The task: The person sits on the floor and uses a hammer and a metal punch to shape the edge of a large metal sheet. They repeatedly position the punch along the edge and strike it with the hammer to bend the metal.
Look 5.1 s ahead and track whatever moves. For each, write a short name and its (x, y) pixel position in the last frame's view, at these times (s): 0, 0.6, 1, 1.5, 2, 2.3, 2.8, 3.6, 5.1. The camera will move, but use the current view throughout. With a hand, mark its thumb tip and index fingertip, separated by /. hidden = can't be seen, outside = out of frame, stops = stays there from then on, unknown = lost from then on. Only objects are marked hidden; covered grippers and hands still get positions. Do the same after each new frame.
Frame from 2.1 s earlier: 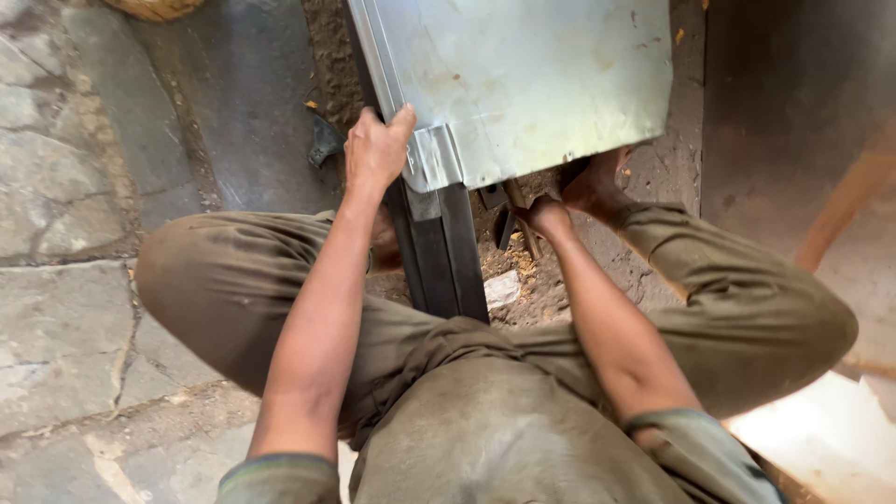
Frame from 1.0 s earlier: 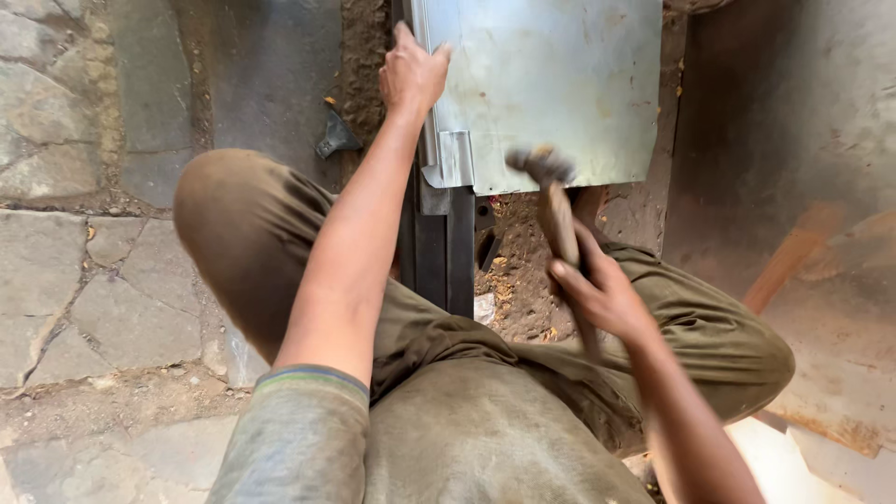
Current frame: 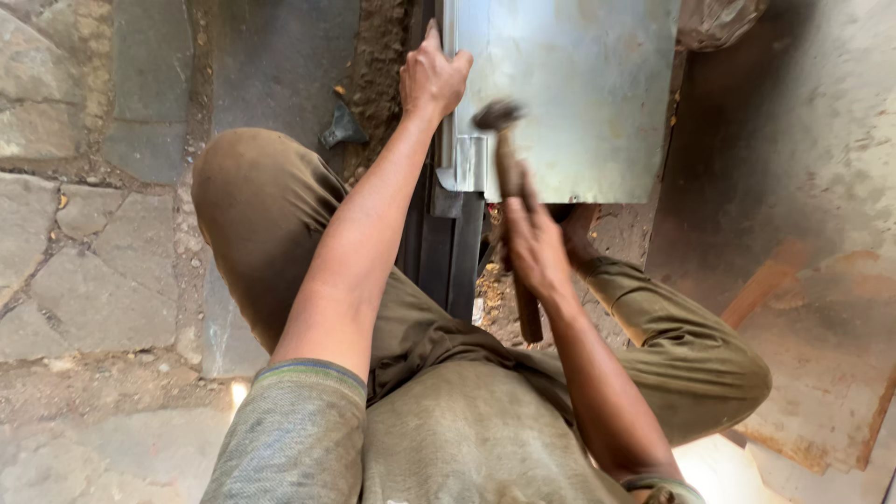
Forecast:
wooden-handled hammer: (514, 210) (497, 221) (507, 228) (501, 219) (513, 221) (507, 226) (506, 239) (543, 224) (503, 211)
left hand: (458, 48)/(429, 11) (464, 42)/(437, 13) (468, 45)/(438, 9) (468, 43)/(444, 28) (465, 37)/(441, 26) (467, 37)/(438, 23) (471, 34)/(432, 8) (469, 66)/(420, 84) (446, 84)/(408, 104)
right hand: (510, 204)/(524, 168) (497, 219)/(516, 182) (499, 227)/(515, 189) (507, 231)/(528, 195) (508, 233)/(520, 197) (505, 239)/(513, 201) (502, 241)/(509, 201) (540, 214)/(546, 187) (512, 204)/(511, 218)

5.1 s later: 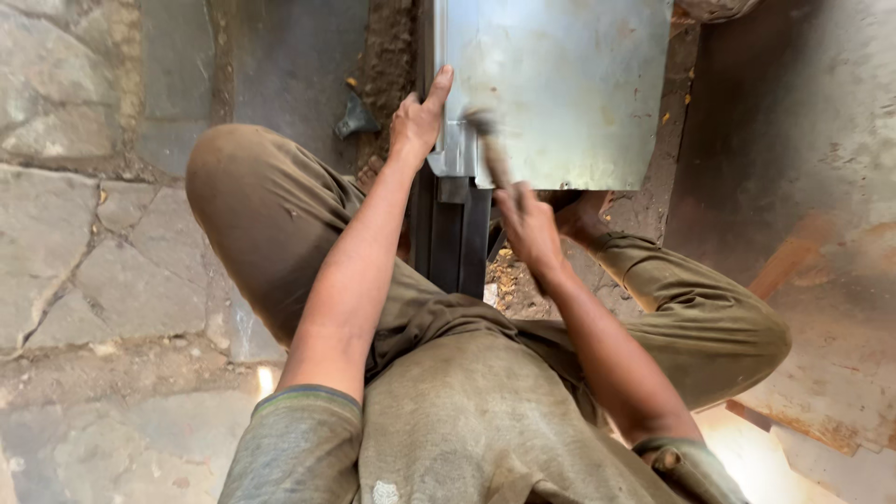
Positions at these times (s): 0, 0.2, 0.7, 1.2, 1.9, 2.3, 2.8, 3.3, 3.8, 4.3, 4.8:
large metal sheet: (549, 91) (549, 92) (548, 92) (550, 94) (540, 90) (538, 88) (539, 89) (532, 96) stops
wooden-handled hammer: (507, 193) (521, 182) (501, 209) (509, 210) (510, 223) (523, 190) (532, 180) (506, 208) (509, 216) (511, 204) (503, 226)
left hand: (447, 71)/(413, 94) (446, 69)/(409, 92) (447, 67)/(409, 88) (445, 70)/(406, 90) (435, 73)/(403, 96) (433, 78)/(404, 98) (430, 77)/(419, 101) (430, 71)/(418, 88) (427, 71)/(421, 87) (421, 68)/(419, 87) (428, 68)/(415, 88)
right hand: (515, 186)/(515, 200) (512, 187)/(511, 196) (496, 210)/(508, 217) (509, 218)/(513, 227) (511, 215)/(512, 226) (519, 179)/(518, 200) (522, 181)/(519, 195) (502, 196)/(505, 221) (512, 202)/(506, 217) (509, 213)/(504, 222) (500, 226)/(507, 237)

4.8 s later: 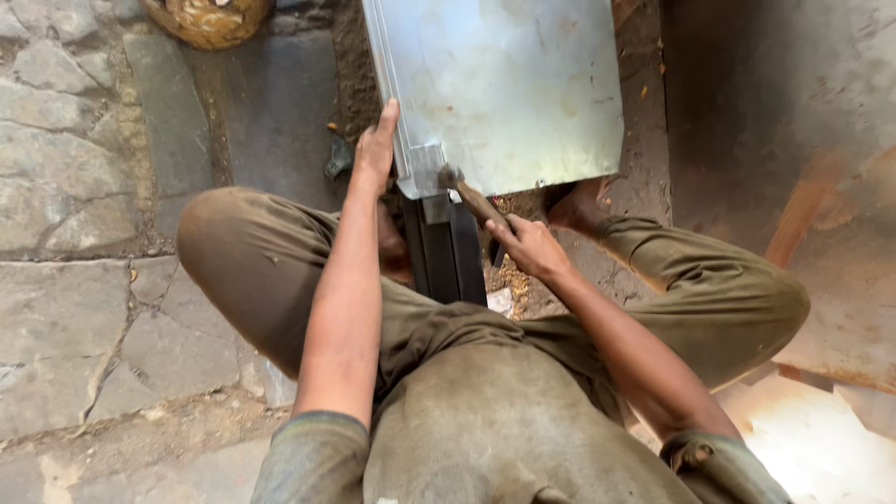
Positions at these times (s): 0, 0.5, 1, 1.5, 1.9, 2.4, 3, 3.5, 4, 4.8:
large metal sheet: (498, 92) (512, 91) (511, 91) (515, 102) (517, 105) (521, 105) (506, 76) (506, 63) (499, 77) (507, 77)
wooden-handled hammer: (497, 224) (489, 206) (486, 185) (489, 217) (490, 227) (474, 232) (514, 310) (524, 305) stops
gray rectangular metal block: (435, 209) (435, 209) (435, 209) (435, 209) (435, 209) (435, 209) (435, 209) (442, 190) (555, 207) (532, 289)
dark metal plate with a hole: (493, 205) (493, 205) (493, 205) (493, 205) (493, 205) (493, 205) (493, 205) (493, 205) (493, 205) (506, 182)
left hand: (394, 94)/(393, 114) (402, 101)/(394, 127) (409, 106)/(402, 136) (408, 103)/(403, 126) (407, 101)/(403, 119) (407, 106)/(404, 119) (423, 125)/(378, 130) (409, 92)/(379, 93) (409, 75)/(380, 69) (409, 83)/(384, 81)
right hand: (491, 224)/(505, 233) (484, 202)/(495, 218) (478, 182)/(486, 206) (481, 218)/(487, 230) (490, 233)/(503, 247) (472, 240)/(491, 243) (487, 275)/(498, 305) (417, 217)/(454, 194) (547, 229)/(564, 215) (493, 211)/(499, 215)

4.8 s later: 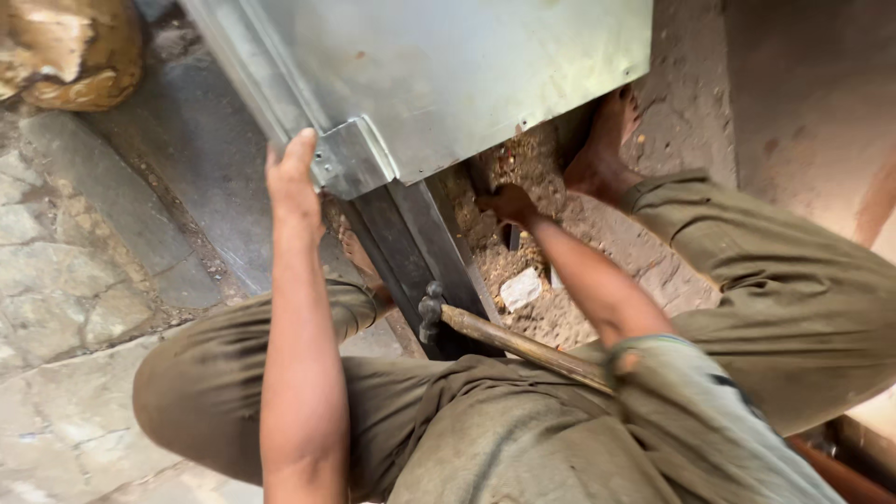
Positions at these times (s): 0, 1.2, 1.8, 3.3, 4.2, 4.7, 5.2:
large metal sheet: (434, 73) (426, 104) (408, 124) (404, 113) (413, 129) (515, 95) (515, 95)
wooden-handled hammer: (515, 344) (515, 344) (470, 327) (431, 227) (449, 266) (773, 168) (775, 217)
dark metal plate with a hole: (482, 179) (396, 224) (427, 230) stops
wide-bladed metal chisel punch: (273, 233) (273, 233) (273, 233) (273, 233) (273, 233) (298, 210) (319, 208)
left hand: (313, 136)/(294, 129) (334, 133)/(309, 153) (354, 189)/(340, 177) (353, 169)/(345, 178) (351, 176)/(332, 176) (295, 216)/(286, 219) (325, 227)/(310, 220)
right hand: (481, 205)/(491, 202) (404, 211)/(395, 214) (447, 314)/(471, 280) (452, 247)/(466, 235) (452, 269)/(471, 265) (798, 172)/(735, 202) (797, 215)/(749, 236)

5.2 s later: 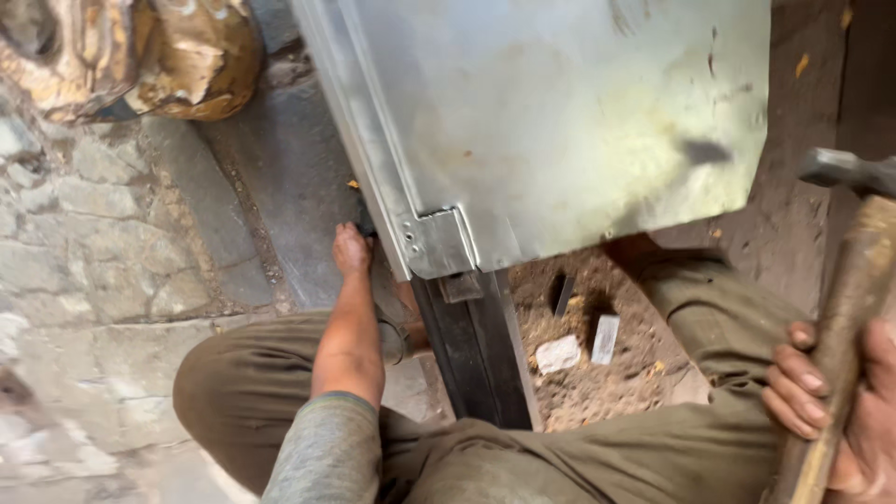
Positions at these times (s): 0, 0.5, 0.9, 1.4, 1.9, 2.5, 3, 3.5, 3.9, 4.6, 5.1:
wooden-handled hammer: (847, 315) (753, 283) (720, 265) (720, 277) (718, 295) (867, 332) (664, 230) (608, 248) (853, 333) (660, 274) outside
wide-bladed metal chisel punch: (364, 220) (266, 213) outside (372, 97) (431, 132) (436, 138) (431, 143) (441, 164) (424, 141) (443, 173) (374, 98)
left hand: (369, 237)/(356, 228) (273, 242)/(253, 236) outside (420, 155)/(392, 92) (456, 173)/(449, 123) (455, 176)/(447, 147) (456, 190)/(440, 157) (452, 209)/(445, 177) (432, 178)/(427, 137) (440, 217)/(434, 177) (435, 167)/(412, 126)
right hand: (875, 320)/(807, 335) (770, 283)/(729, 302) (741, 261)/(707, 277) (730, 287)/(709, 294) (708, 326)/(697, 320) (778, 335)/(732, 335) (675, 279)/(648, 296) (546, 303)/(534, 307) (653, 298)/(631, 303) (581, 287)/(574, 302) outside

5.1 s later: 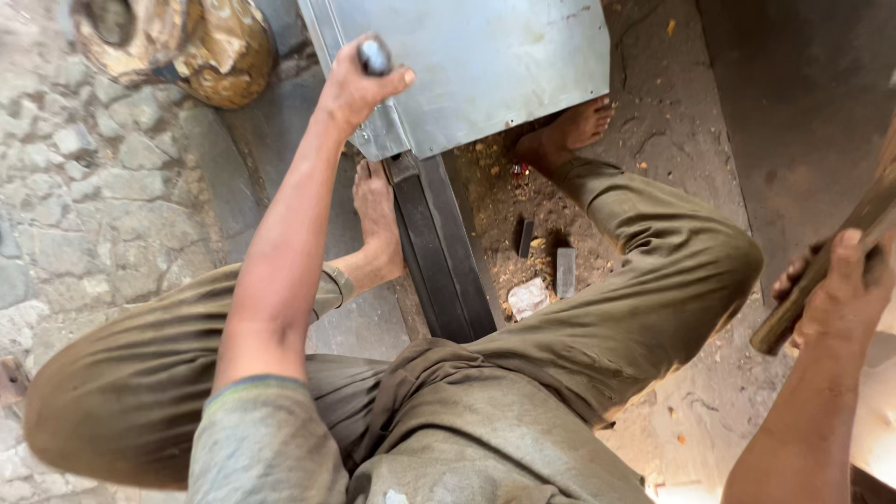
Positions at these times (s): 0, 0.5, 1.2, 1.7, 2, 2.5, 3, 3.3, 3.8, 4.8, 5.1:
large metal sheet: (469, 67) (469, 67) (469, 67) (469, 67) outside outside outside (294, 37) (348, 70) outside outside
wooden-handled hammer: (833, 259) hidden hidden hidden hidden hidden hidden hidden hidden (611, 265) (611, 265)
dark metal plate with a hole: (402, 168) (406, 182) (548, 287) (514, 244) (520, 225) stops
wide-bladed metal chisel punch: (374, 60) (438, 170) (516, 304) (497, 231) (487, 194) (487, 194) (487, 194) hidden hidden hidden hidden
left hand: (408, 83)/(393, 57) (395, 195)/(420, 172) (552, 308)/(533, 283) (506, 262)/(515, 237) (285, 95)/(303, 48) (345, 115)/(342, 103) unknown
right hand: (841, 238)/(821, 253) (644, 358)/(658, 351) (628, 265)/(645, 245) (568, 186)/(583, 187) (550, 106)/(537, 112) (621, 62)/(616, 73) outside (597, 115)/(599, 97) (542, 139)/(555, 126) (602, 5)/(612, 24) outside

